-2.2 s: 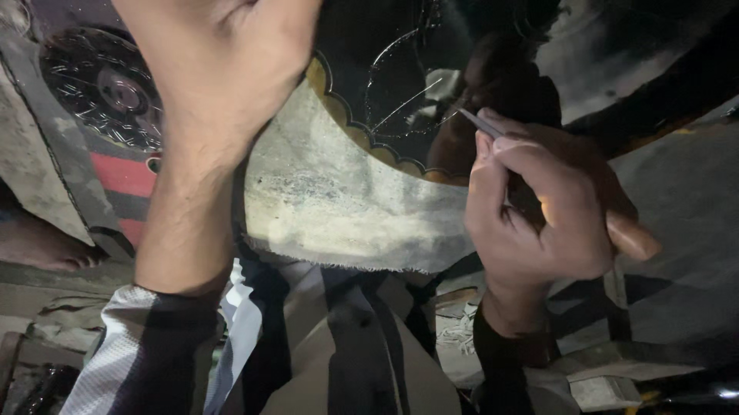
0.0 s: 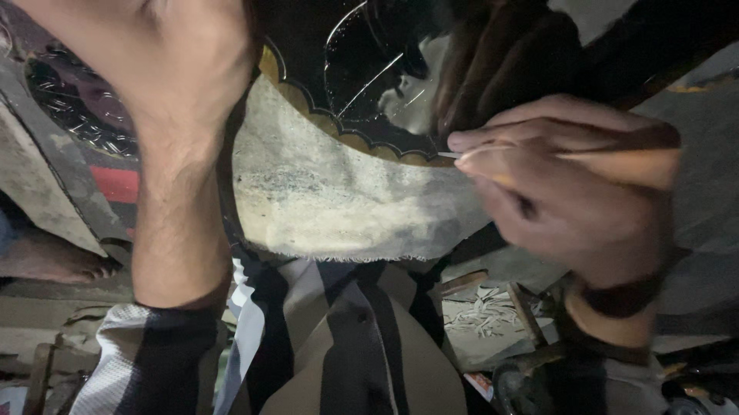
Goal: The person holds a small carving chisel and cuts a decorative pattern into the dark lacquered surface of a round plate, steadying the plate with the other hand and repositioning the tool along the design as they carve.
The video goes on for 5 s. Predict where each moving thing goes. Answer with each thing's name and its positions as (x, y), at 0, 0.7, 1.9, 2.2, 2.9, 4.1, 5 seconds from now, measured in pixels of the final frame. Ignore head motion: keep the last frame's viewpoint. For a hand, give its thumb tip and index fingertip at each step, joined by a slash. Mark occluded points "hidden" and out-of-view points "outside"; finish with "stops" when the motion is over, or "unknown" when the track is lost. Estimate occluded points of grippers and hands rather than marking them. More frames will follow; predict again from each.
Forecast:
wooden-handled carving chisel: (560, 163) (614, 137) (587, 180) (566, 191) (552, 208) (687, 198) (534, 168)
large black lacquered plate with scalloped gold rim: hidden (482, 8) (483, 26) (479, 27) (485, 28) (462, 80) (460, 38)
right hand: (472, 167)/(481, 151) (552, 72)/(569, 90) (515, 126)/(530, 138) (507, 136)/(516, 149) (494, 158)/(509, 162) (612, 150)/(637, 144) (463, 133)/(477, 139)

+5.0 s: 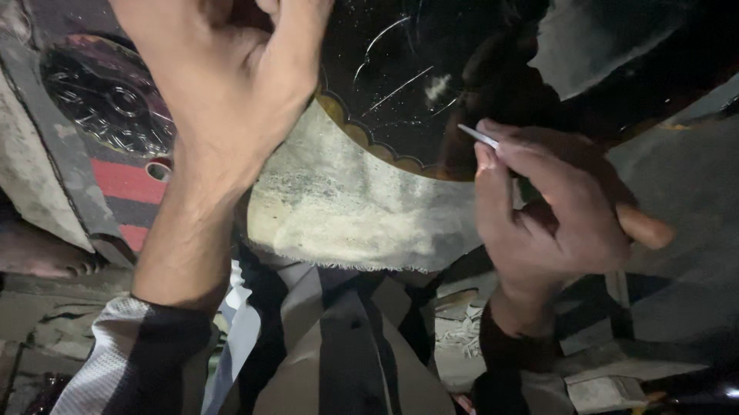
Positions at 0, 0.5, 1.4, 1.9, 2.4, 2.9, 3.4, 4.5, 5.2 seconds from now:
wooden-handled carving chisel: (565, 182) (537, 164) (545, 170) (564, 179) (570, 182) (656, 174) (620, 162) (606, 185) (588, 199)
large black lacquered plate with scalloped gold rim: (514, 60) (483, 40) (488, 79) (499, 88) (497, 87) (504, 66) (501, 53) (498, 58) (495, 63)
left hand: outside/(284, 25) outside/(257, 22) outside/(267, 50) (284, 12)/outside (269, 17)/outside outside outside outside outside
right hand: (499, 146)/(514, 152) (471, 117)/(481, 125) (449, 148)/(457, 149) (471, 168)/(481, 167) (485, 178)/(494, 177) (575, 128)/(610, 124) (562, 106)/(582, 113) (545, 132)/(564, 136) (529, 143)/(544, 152)

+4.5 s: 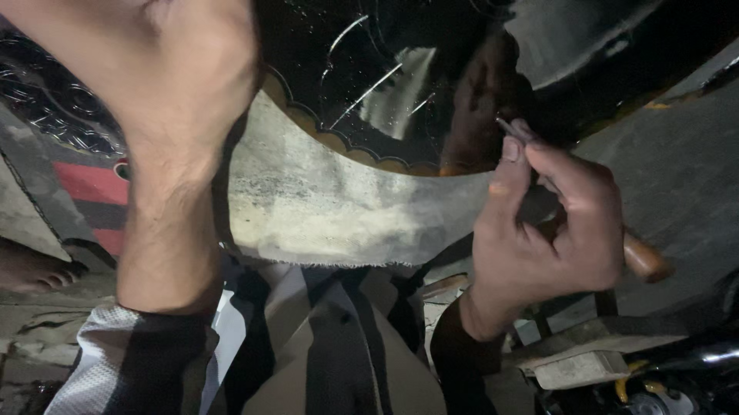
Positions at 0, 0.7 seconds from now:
wooden-handled carving chisel: (581, 196) (563, 210)
right hand: (520, 139)/(539, 145) (504, 151)/(519, 161)

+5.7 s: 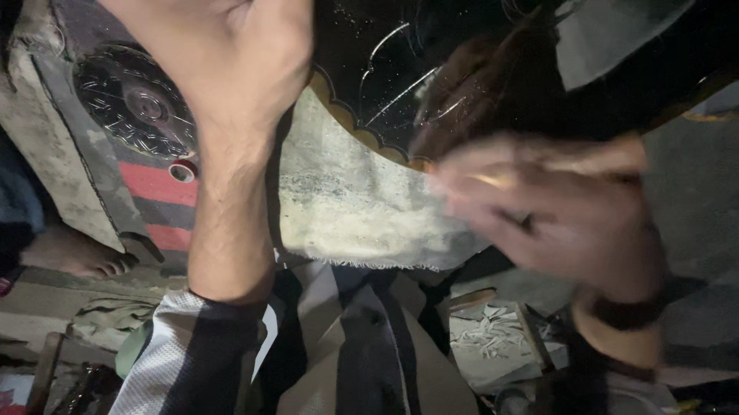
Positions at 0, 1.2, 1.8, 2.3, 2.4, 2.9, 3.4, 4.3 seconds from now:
wooden-handled carving chisel: (537, 165) (650, 145) (643, 158) (625, 170) (617, 179) (600, 192) (584, 199) (709, 188)
large black lacquered plate with scalloped gold rim: hidden (519, 19) (510, 36) (505, 44) (507, 38) (510, 42) (516, 30) outside
right hand: (480, 184)/(493, 174) (569, 77)/(584, 87) (563, 98)/(581, 100) (554, 113)/(571, 117) (551, 114)/(567, 121) (539, 134)/(553, 142) (526, 141)/(538, 151) (611, 151)/(633, 158)

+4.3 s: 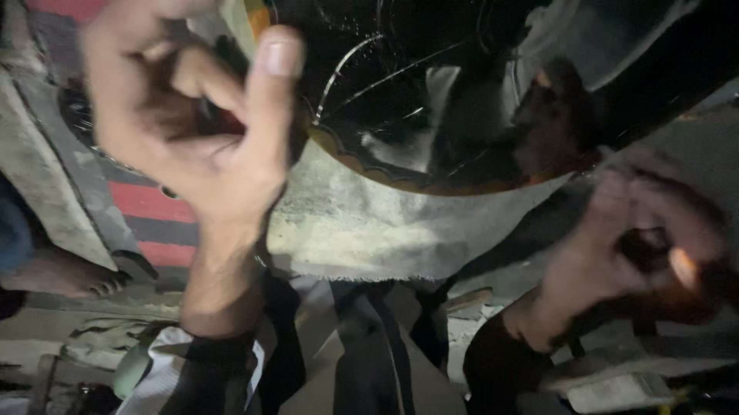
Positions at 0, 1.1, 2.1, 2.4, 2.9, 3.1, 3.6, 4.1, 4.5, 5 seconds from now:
wooden-handled carving chisel: (670, 219) (531, 201) (539, 219) (553, 230) (557, 233) (560, 231) (566, 223) (639, 221) (628, 213) (630, 224)
large black lacquered plate with scalloped gold rim: (485, 69) (472, 100) (493, 105) (502, 124) (500, 125) (497, 129) (498, 121) (525, 100) (520, 85) (520, 94)
left hand: (275, 84)/(246, 51) (287, 19)/(244, 53) (289, 17)/(253, 77) (289, 44)/(258, 75) (283, 49)/(266, 98) (287, 51)/(271, 101) (286, 40)/(274, 94) (282, 49)/(231, 43) (277, 29)/(235, 25) (268, 35)/(194, 23)
right hand: (583, 183)/(603, 190) (469, 157)/(466, 165) (445, 186)/(455, 193) (461, 213)/(474, 217) (455, 218)/(470, 227) (461, 217)/(476, 227) (471, 225)/(488, 227) (562, 171)/(588, 174) (557, 154)/(575, 163) (551, 166)/(569, 173)

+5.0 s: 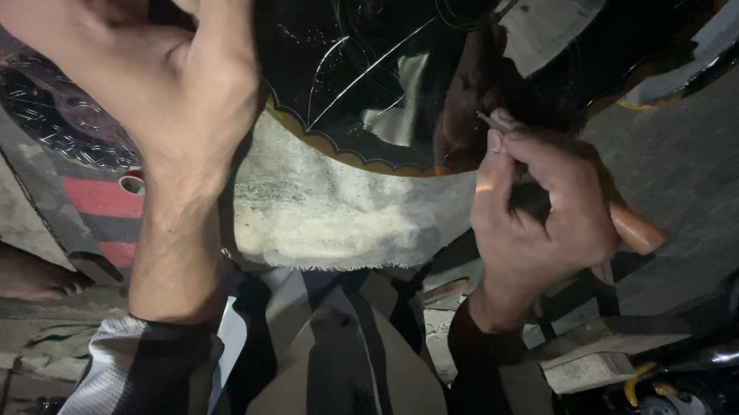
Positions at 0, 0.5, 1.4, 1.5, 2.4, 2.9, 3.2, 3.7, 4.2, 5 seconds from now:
wooden-handled carving chisel: (568, 179) (552, 191) (519, 211) (519, 211) (495, 226) (515, 221) (621, 175) (480, 156) (474, 162) (473, 177)
large black lacquered plate with scalloped gold rim: (468, 59) (465, 61) (464, 65) (464, 65) (454, 74) (441, 63) (432, 61) (431, 36) (420, 54) (434, 72)
left hand: outside outside outside outside outside outside outside outside/(181, 13) outside outside
right hand: (499, 129)/(514, 133) (492, 141)/(505, 146) (467, 163)/(481, 172) (465, 162)/(479, 170) (445, 179)/(457, 180) (466, 177)/(480, 177) (532, 145)/(551, 138) (421, 114)/(427, 118) (415, 124)/(415, 134) (394, 155)/(395, 157)

